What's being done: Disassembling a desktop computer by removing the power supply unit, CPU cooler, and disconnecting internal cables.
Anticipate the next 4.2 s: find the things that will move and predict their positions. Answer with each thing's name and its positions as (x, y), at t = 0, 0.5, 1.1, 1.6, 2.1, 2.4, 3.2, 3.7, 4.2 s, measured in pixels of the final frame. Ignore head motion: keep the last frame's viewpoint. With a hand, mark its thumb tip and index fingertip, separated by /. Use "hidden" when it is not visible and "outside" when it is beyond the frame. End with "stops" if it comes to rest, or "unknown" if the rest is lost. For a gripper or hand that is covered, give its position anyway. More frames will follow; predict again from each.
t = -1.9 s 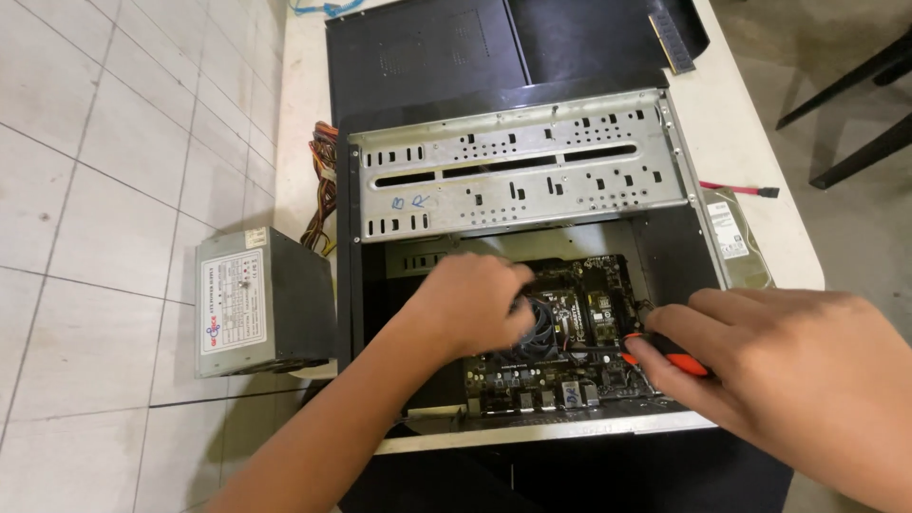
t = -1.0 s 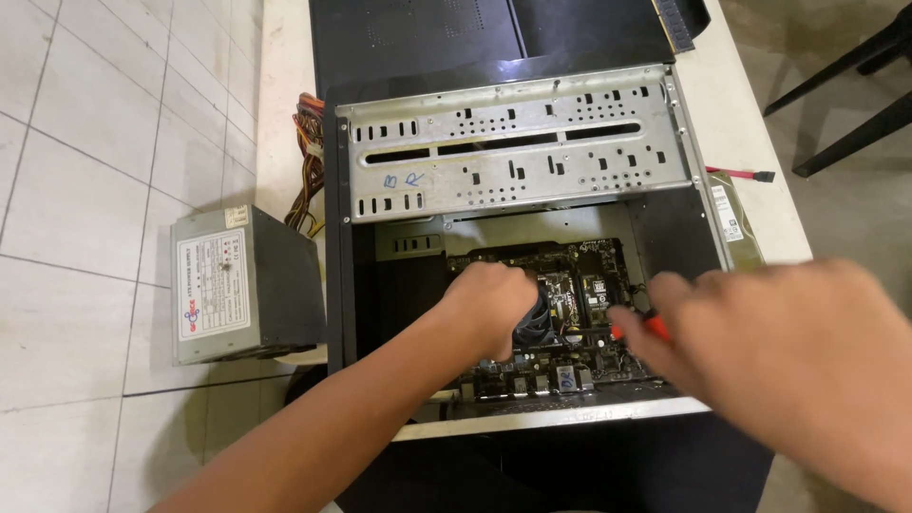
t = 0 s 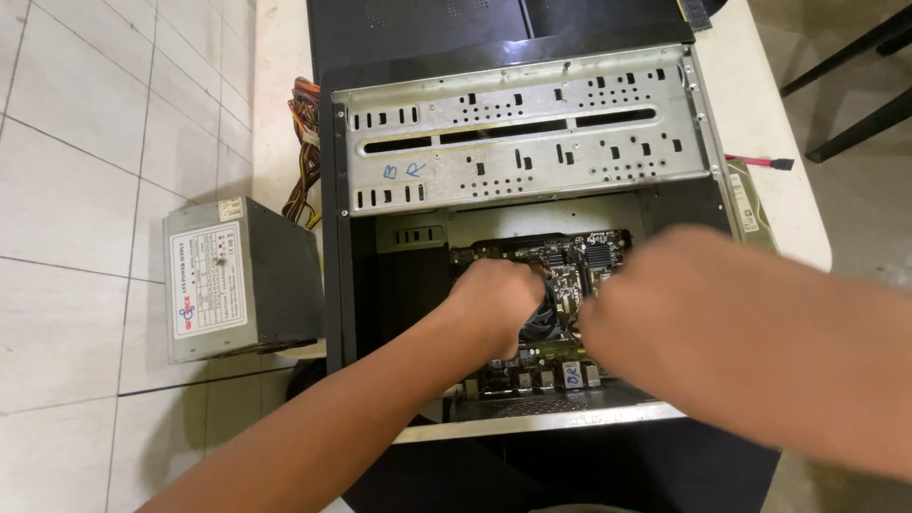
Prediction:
black and orange screwdriver: (628, 344) (621, 352) (586, 371) (591, 340) (596, 313) (615, 319) (614, 320) (623, 355) (592, 330)
left hand: (501, 345)/(512, 317) (500, 339)/(515, 309) (505, 348)/(525, 285) (499, 343)/(519, 291) (499, 347)/(515, 302) (497, 349)/(511, 300) (496, 345)/(506, 312) stops
right hand: (669, 326)/(679, 360) (644, 341)/(608, 306) (596, 400)/(546, 360) (589, 376)/(581, 302) (612, 363)/(604, 285) (630, 345)/(647, 295) (623, 349)/(652, 305) (623, 379)/(708, 374) (603, 380)/(577, 280)

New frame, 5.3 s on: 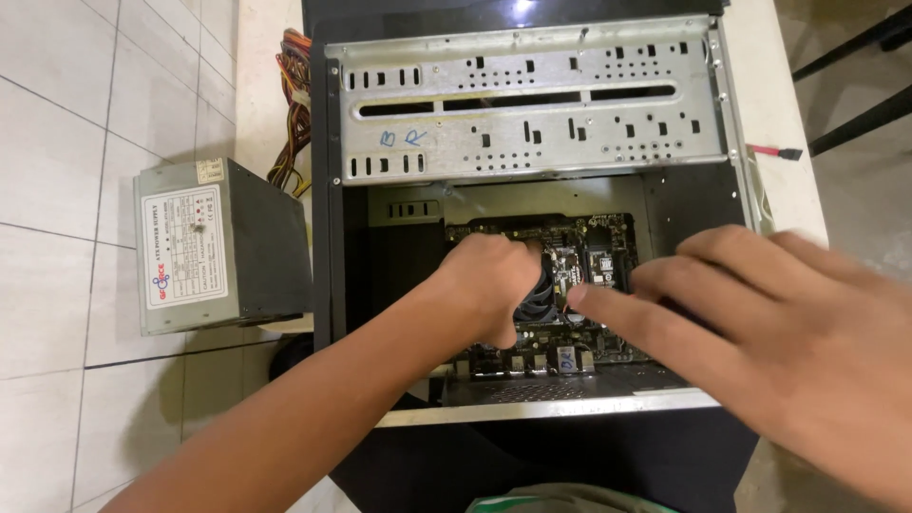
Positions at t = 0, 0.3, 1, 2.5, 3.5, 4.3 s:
black and orange screwdriver: (671, 292) (689, 286) (651, 284) (526, 328) (529, 303) (528, 300)
left hand: (500, 340)/(508, 289) (498, 333)/(507, 285) (501, 337)/(504, 293) (482, 261)/(490, 267) (518, 282)/(490, 276) (530, 302)/(495, 279)
right hand: (691, 328)/(586, 280) (637, 320)/(608, 247) (645, 364)/(585, 297) (559, 369)/(542, 319) (553, 318)/(542, 282) (553, 316)/(548, 277)

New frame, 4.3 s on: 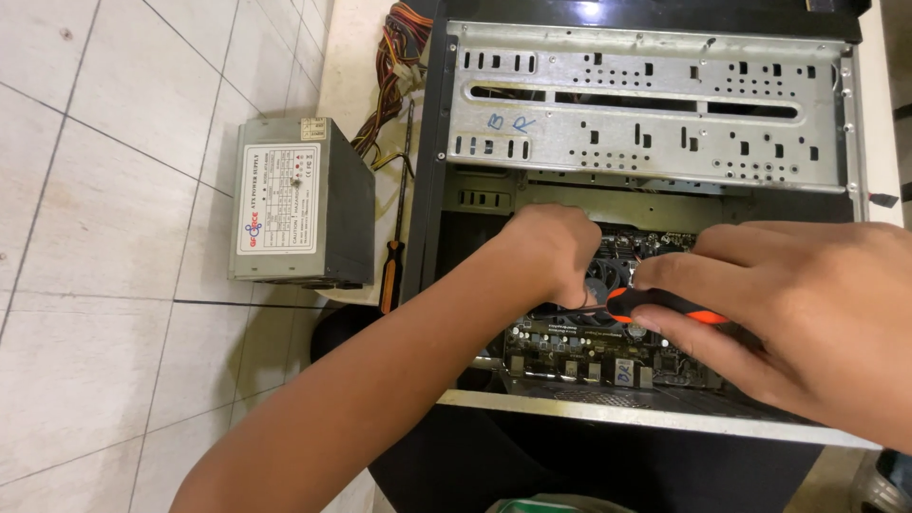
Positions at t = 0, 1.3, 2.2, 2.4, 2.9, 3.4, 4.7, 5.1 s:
black and orange screwdriver: (623, 304) (596, 331) (591, 327) (594, 324) (594, 320) (603, 315) (607, 312) (614, 318)
left hand: (595, 308)/(560, 281) (573, 322)/(559, 277) (563, 289)/(559, 282) (563, 306)/(554, 287) (547, 281)/(547, 269) (545, 278)/(551, 271) (548, 291)/(530, 297) (541, 310)/(524, 309)
right hand: (651, 323)/(646, 283) (603, 361)/(680, 336) (642, 360)/(610, 378) (594, 366)/(623, 288) (610, 358)/(619, 293) (657, 326)/(594, 283) (630, 328)/(636, 272) (623, 354)/(673, 311)

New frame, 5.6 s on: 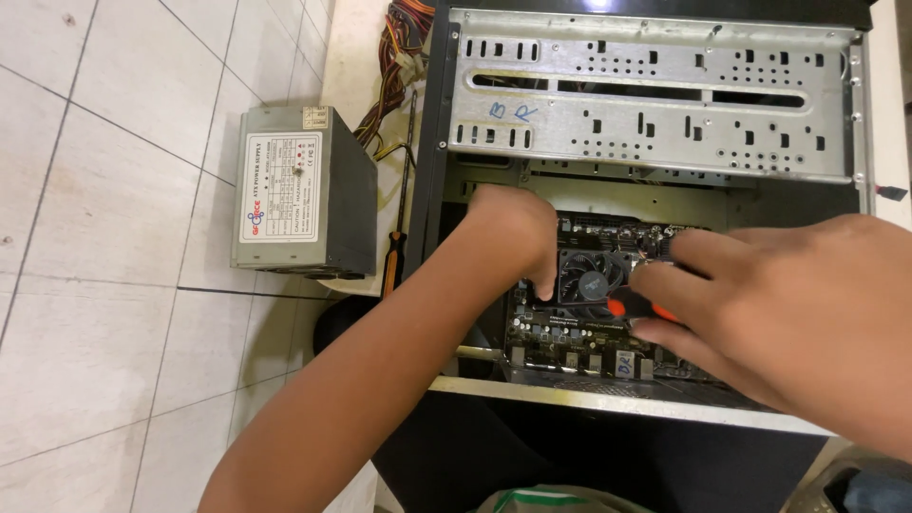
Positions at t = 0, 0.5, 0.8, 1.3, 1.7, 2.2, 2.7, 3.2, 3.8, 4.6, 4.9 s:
black and orange screwdriver: (623, 304) (633, 241) (614, 241) (611, 242) (617, 239) (605, 258) (600, 247) (620, 230) (649, 206) (634, 221) (642, 216)
left hand: (549, 299)/(526, 252) (541, 297)/(559, 229) (527, 283)/(547, 256) (516, 275)/(526, 259) (513, 288)/(527, 298) (530, 248)/(559, 253) (606, 306)/(598, 281) (576, 284)/(599, 260) (651, 285)/(578, 248) (695, 296)/(651, 256) (687, 299)/(627, 283)
right hand: (654, 332)/(663, 284) (687, 252)/(644, 232) (667, 256)/(628, 236) (662, 260)/(623, 232) (669, 255)/(626, 229) (623, 271)/(680, 266) (659, 283)/(653, 275) (663, 233)/(704, 265) (612, 224)/(787, 259) (657, 243)/(669, 201) (620, 284)/(688, 179)

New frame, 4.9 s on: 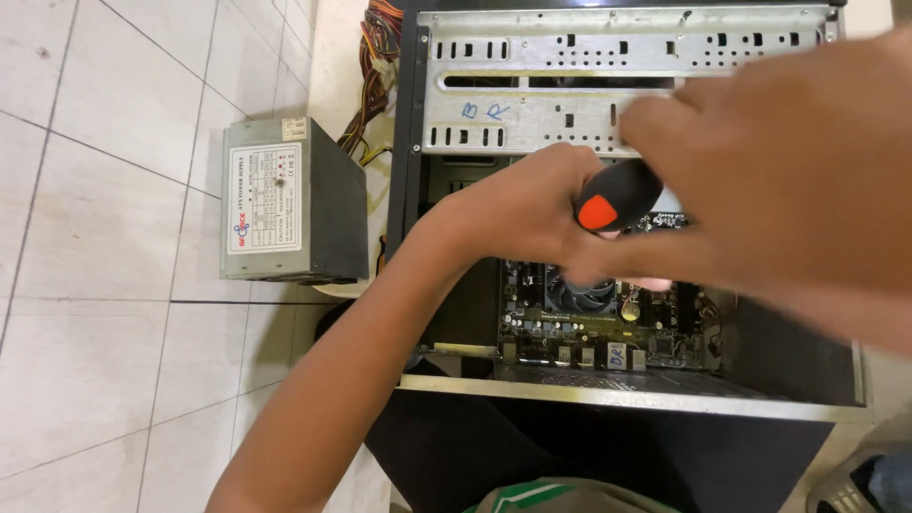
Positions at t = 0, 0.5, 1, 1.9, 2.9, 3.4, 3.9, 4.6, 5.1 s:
black and orange screwdriver: (606, 205) (615, 198) (614, 195) (626, 199) (622, 218) (824, 292) outside (880, 141) (871, 146)
CPU cooler with black fan and metal heatsink: (580, 285) (580, 285) (580, 285) (580, 285) (580, 285) (580, 285) (580, 278) (592, 276) (593, 262)
left hand: (647, 285)/(593, 272) (651, 282)/(646, 201) (652, 287)/(583, 248) (653, 268)/(572, 229) (642, 271)/(638, 243) (575, 322)/(631, 183) (551, 329)/(621, 212) (564, 321)/(568, 261) (565, 320)/(554, 258)
right hand: (587, 273)/(649, 166) (634, 283)/(590, 165) (597, 248)/(618, 162) (609, 218)/(636, 170) (656, 260)/(638, 230) unknown

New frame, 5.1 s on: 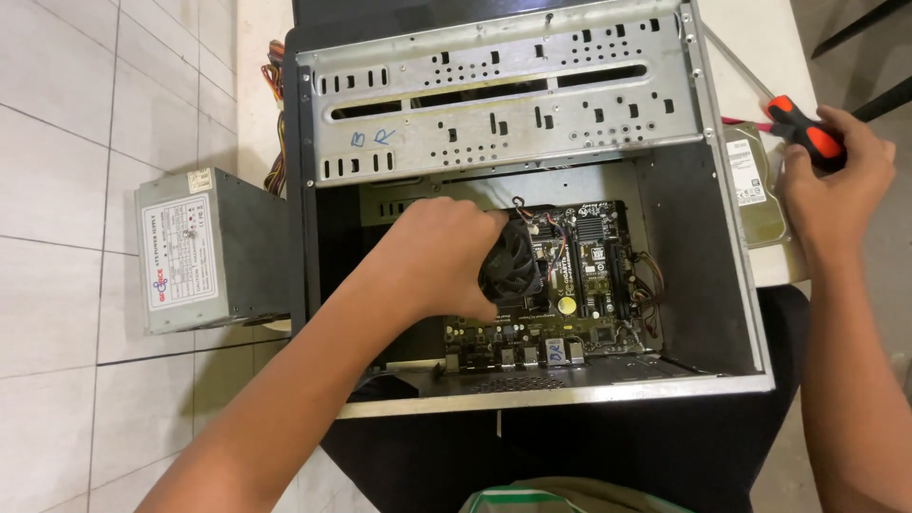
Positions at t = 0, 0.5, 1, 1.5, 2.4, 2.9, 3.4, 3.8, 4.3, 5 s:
CPU cooler with black fan and metal heatsink: (506, 262) (508, 251) (525, 234) (536, 211) (609, 176) outside outside outside outside outside
left hand: (489, 322)/(468, 264) (487, 302)/(496, 221) (525, 290)/(529, 184) (538, 278)/(540, 138) (541, 284)/(528, 89) (538, 230)/(534, 222) (542, 218)/(514, 226) (544, 215)/(518, 222) (527, 217)/(511, 220) (495, 215)/(499, 217)
right hand: (803, 154)/(817, 113) (807, 145)/(824, 116) (852, 130)/(860, 118) (801, 203)/(803, 154) (596, 254)/(616, 140) unknown

